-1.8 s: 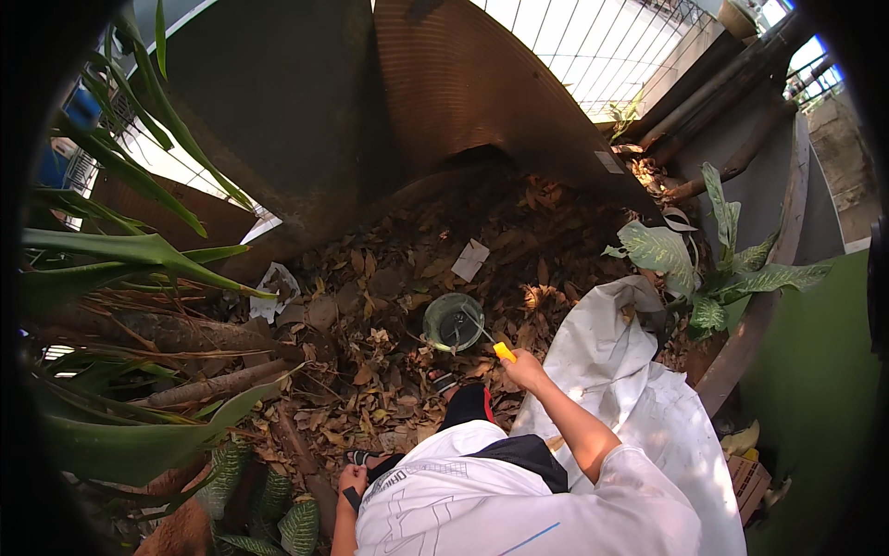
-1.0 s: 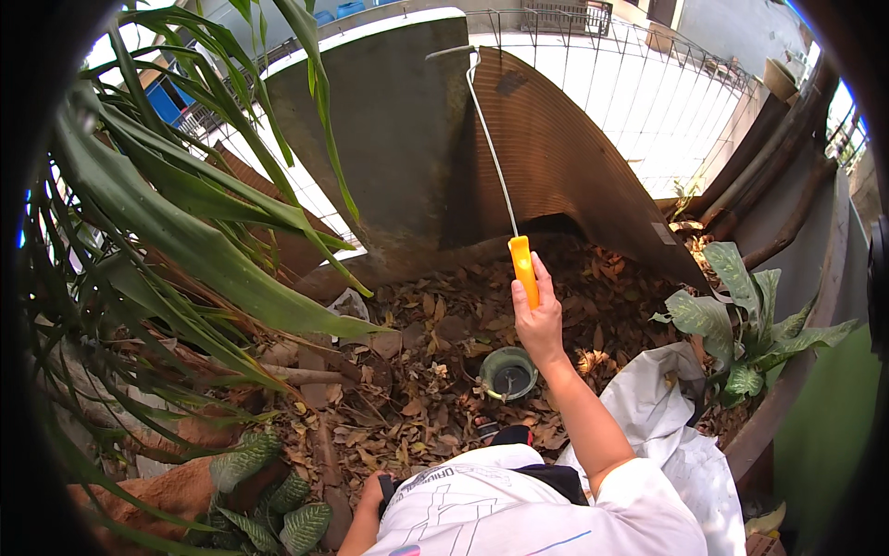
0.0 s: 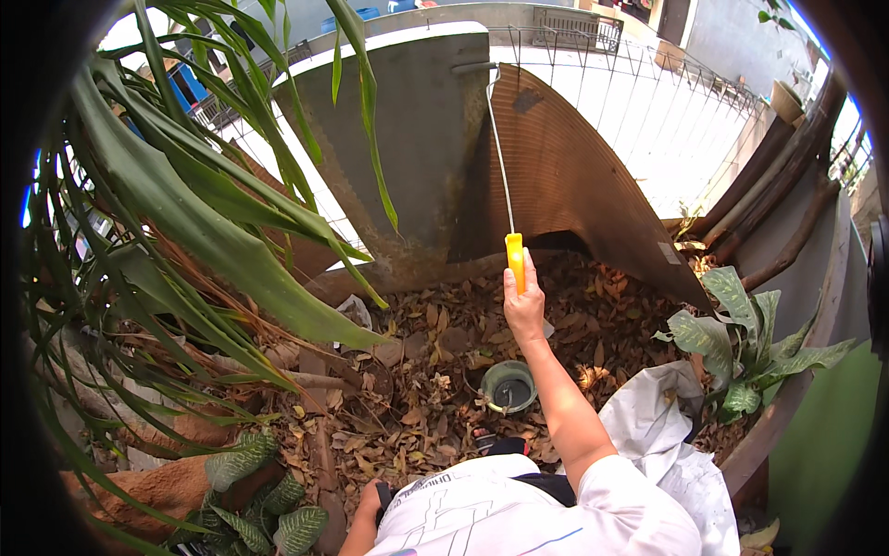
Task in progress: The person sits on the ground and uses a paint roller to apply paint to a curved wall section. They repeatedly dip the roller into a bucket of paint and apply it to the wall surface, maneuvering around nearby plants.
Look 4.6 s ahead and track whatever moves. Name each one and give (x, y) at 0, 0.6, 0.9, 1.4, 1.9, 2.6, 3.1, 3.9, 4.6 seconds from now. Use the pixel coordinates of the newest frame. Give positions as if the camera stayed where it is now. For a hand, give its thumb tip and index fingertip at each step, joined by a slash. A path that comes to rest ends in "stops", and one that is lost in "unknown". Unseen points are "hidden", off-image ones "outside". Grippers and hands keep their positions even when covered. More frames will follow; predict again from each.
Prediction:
paint roller with yellow handle: (504, 185) (505, 200) (501, 167) (500, 187) (493, 164) (500, 151) (498, 162) (455, 158) (467, 188)
right hand: (510, 270)/(529, 246) (508, 282)/(525, 261) (505, 256)/(523, 233) (504, 271)/(522, 249) (498, 250)/(517, 228) (502, 235)/(523, 212) (502, 251)/(521, 230) (461, 246)/(482, 221) (469, 273)/(489, 249)

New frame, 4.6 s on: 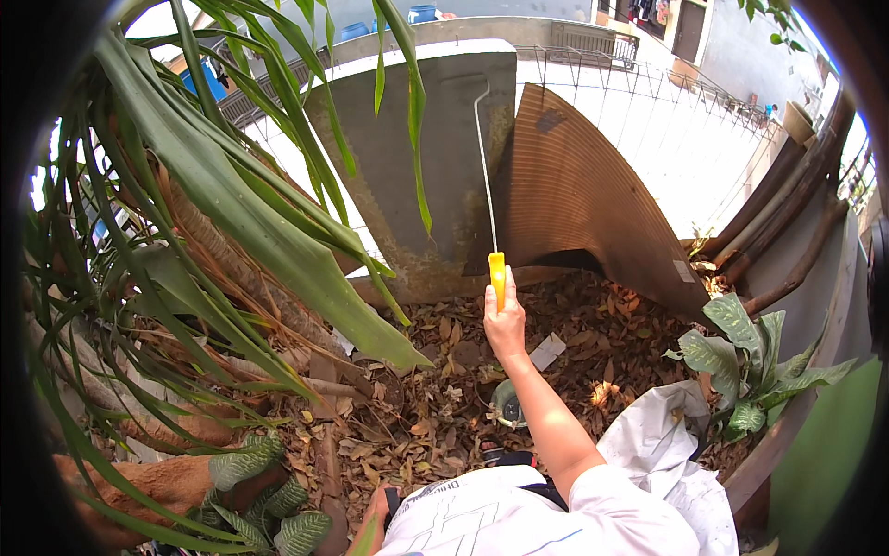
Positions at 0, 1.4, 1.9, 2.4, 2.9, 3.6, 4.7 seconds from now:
paint roller with yellow handle: (490, 206) (528, 232) (526, 235) (526, 231) (525, 194) (489, 270) (536, 264)
right hand: (489, 289)/(509, 267) (528, 307)/(544, 288) (528, 312)/(543, 294) (530, 306)/(544, 288) (531, 277)/(546, 259) (503, 333)/(497, 323) (539, 333)/(547, 319)

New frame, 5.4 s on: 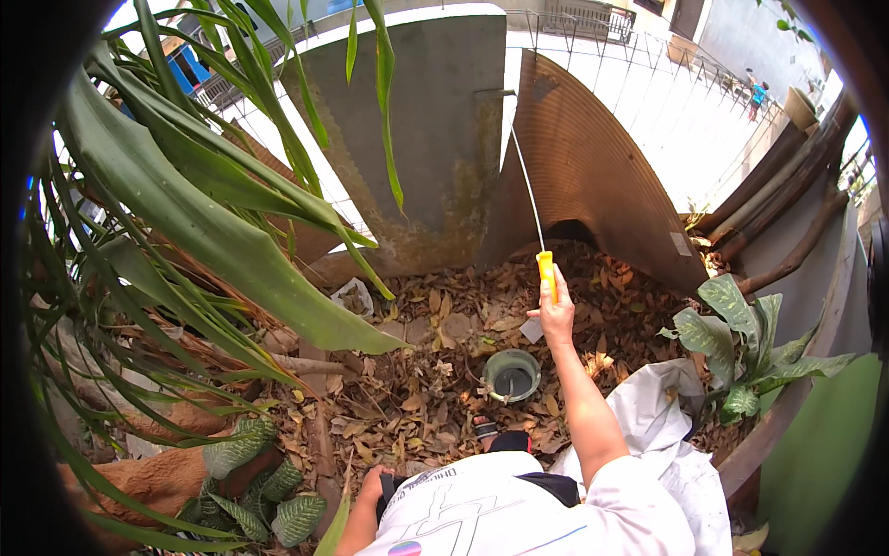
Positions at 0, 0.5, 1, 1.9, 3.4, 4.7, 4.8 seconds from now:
paint roller with yellow handle: (535, 208) (528, 221) (522, 223) (513, 207) (516, 219) (513, 229) (517, 221)
right hand: (545, 283)/(555, 265) (536, 291)/(547, 274) (527, 294)/(540, 278) (515, 285)/(529, 268) (523, 287)/(534, 275) (522, 281)/(533, 270) (524, 280)/(535, 268)

